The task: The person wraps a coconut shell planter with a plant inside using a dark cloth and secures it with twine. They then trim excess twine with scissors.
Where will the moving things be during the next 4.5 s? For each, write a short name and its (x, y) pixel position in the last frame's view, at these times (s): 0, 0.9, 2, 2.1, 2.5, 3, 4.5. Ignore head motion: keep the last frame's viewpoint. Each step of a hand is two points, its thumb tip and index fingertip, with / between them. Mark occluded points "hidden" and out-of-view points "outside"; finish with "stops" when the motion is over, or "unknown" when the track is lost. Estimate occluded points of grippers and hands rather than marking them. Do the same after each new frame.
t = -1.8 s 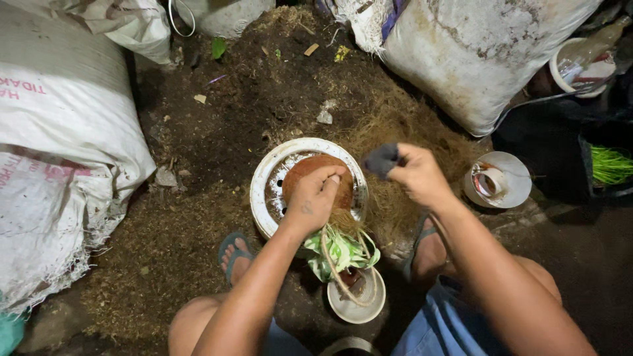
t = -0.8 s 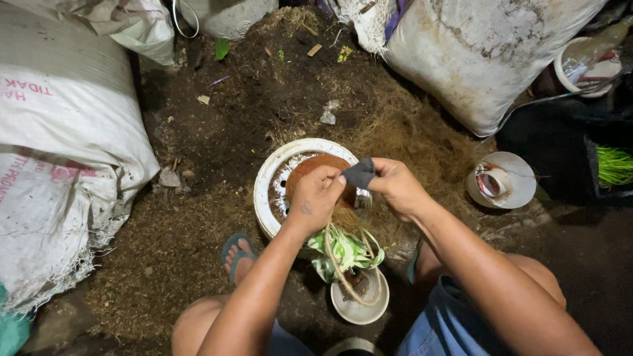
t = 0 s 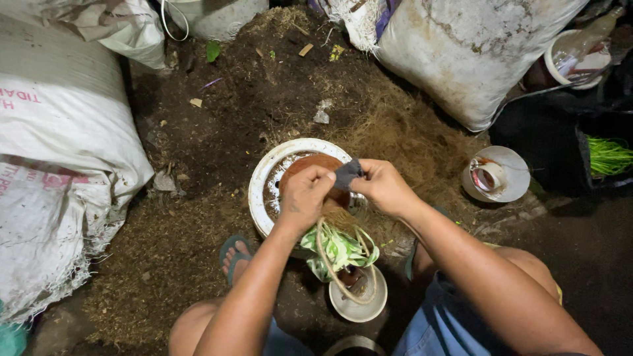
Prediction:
coconut fiber planter with variegated plant and rope handle: (324, 202) (329, 201) (337, 207) (340, 207) (323, 200) stops
left hand: (332, 177)/(333, 183) (332, 175)/(332, 181) (312, 172)/(326, 172) (313, 170)/(328, 174) (311, 169)/(323, 163) (319, 171)/(323, 155) (324, 169)/(348, 174)
right hand: (346, 184)/(340, 179) (351, 180)/(350, 150) (535, 243)/(548, 242) (502, 202)/(506, 191) (329, 193)/(328, 182) (341, 184)/(342, 185) (340, 186)/(337, 154)

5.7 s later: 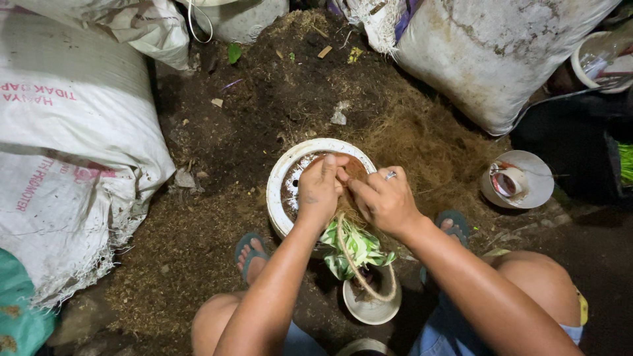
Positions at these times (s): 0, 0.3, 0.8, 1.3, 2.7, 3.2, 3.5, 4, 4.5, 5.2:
left hand: (333, 158)/(347, 162) (341, 163)/(353, 166) (344, 199)/(341, 192) (350, 200)/(344, 201) (311, 202)/(305, 209) (312, 158)/(311, 157) (335, 190)/(333, 193) (339, 192)/(341, 194) (350, 188)/(350, 194) (348, 195)/(343, 197)
right hand: (356, 193)/(350, 183) (353, 198)/(354, 201) (356, 189)/(355, 189) (355, 189)/(353, 188) (360, 185)/(359, 182) (344, 201)/(345, 202) (345, 199)/(346, 198) (343, 204)/(343, 201) (366, 186)/(362, 172) (380, 199)/(377, 194)

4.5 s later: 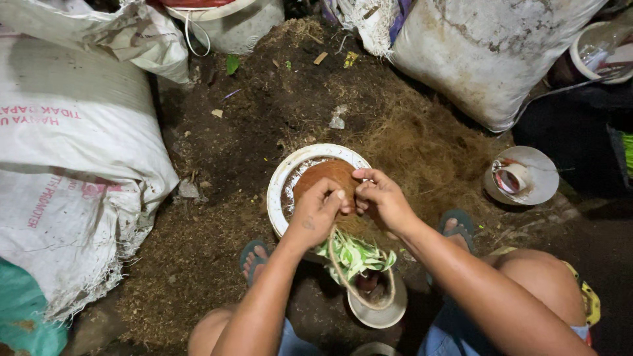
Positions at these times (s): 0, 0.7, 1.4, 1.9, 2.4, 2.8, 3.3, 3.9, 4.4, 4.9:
right hand: (360, 190)/(356, 176) (374, 202)/(371, 197) (363, 200)/(357, 190) (359, 211)/(355, 202) (361, 197)/(357, 201) (358, 208)/(357, 196) (352, 213)/(351, 212) (354, 212)/(351, 209) (359, 198)/(359, 195) (353, 213)/(352, 211)

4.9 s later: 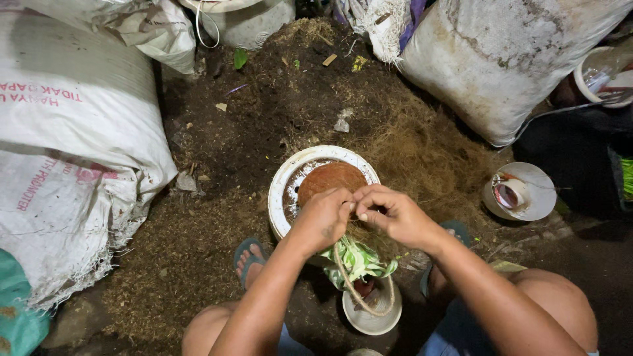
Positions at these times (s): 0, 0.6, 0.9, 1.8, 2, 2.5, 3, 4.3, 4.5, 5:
left hand: (347, 205)/(348, 205) (350, 211)/(352, 211) (348, 209)/(352, 208) (345, 204)/(347, 201) (343, 213)/(348, 208) (356, 219)/(351, 217) (348, 208)/(344, 208) (350, 210)/(345, 216) (349, 211)/(345, 216) (349, 204)/(344, 207)
right hand: (360, 216)/(358, 215) (362, 201)/(361, 197) (361, 207)/(360, 199) (360, 214)/(358, 219) (361, 217)/(360, 220) (357, 219)/(360, 222) (364, 212)/(361, 210) (366, 195)/(369, 203) (373, 196)/(374, 204) (382, 184)/(381, 187)

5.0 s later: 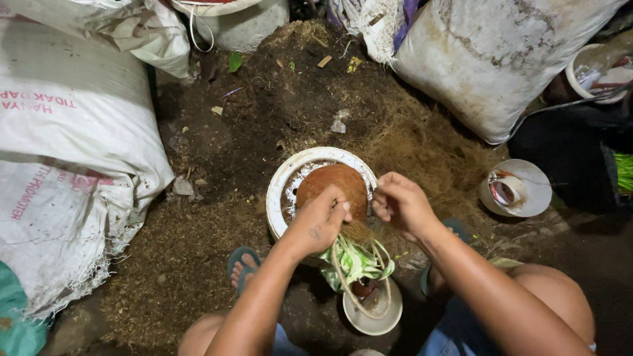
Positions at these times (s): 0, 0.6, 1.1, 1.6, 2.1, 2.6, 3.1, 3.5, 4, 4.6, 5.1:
left hand: (346, 205)/(342, 209) (353, 209)/(349, 209) (338, 218)/(347, 195) (320, 195)/(321, 182) (332, 204)/(334, 180) (339, 215)/(341, 193) (343, 213)/(342, 195) (341, 212)/(340, 196) (348, 214)/(343, 210) (343, 207)/(337, 209) (339, 203)/(330, 209)
right hand: (379, 185)/(378, 188) (355, 221)/(352, 214) (358, 233)/(342, 223) (343, 225)/(339, 219) (342, 222)/(339, 214) (349, 213)/(346, 200) (354, 209)/(351, 204) (353, 208)/(351, 210) (353, 203)/(352, 207) (356, 206)/(354, 205) (364, 213)/(365, 212)

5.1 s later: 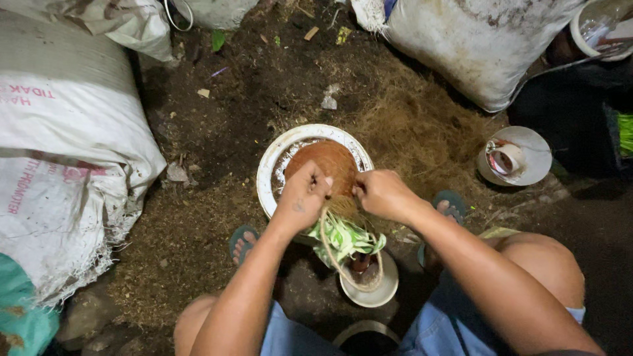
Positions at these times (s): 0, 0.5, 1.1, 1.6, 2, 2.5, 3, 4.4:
coconut fiber planter with variegated plant and rope handle: (330, 188) (340, 186) (338, 193) (331, 185) (325, 185) (328, 184) (324, 180) (338, 156)
red-handled scissors: (584, 314) (584, 314) (563, 291) (625, 278) (400, 184) (376, 189) (582, 196) hidden
left hand: (330, 181)/(322, 188) (327, 185)/(322, 182) (333, 178)/(329, 170) (329, 167)/(327, 158) (330, 164)/(328, 150) (331, 162)/(330, 148) (317, 161)/(319, 143) (292, 139)/(317, 142)
right hand: (357, 190)/(359, 189) (362, 184)/(362, 171) (542, 299)/(558, 303) (574, 240)/(602, 235) (408, 209)/(419, 172) (384, 208)/(392, 183) (557, 200)/(578, 202) (370, 113)/(348, 113)

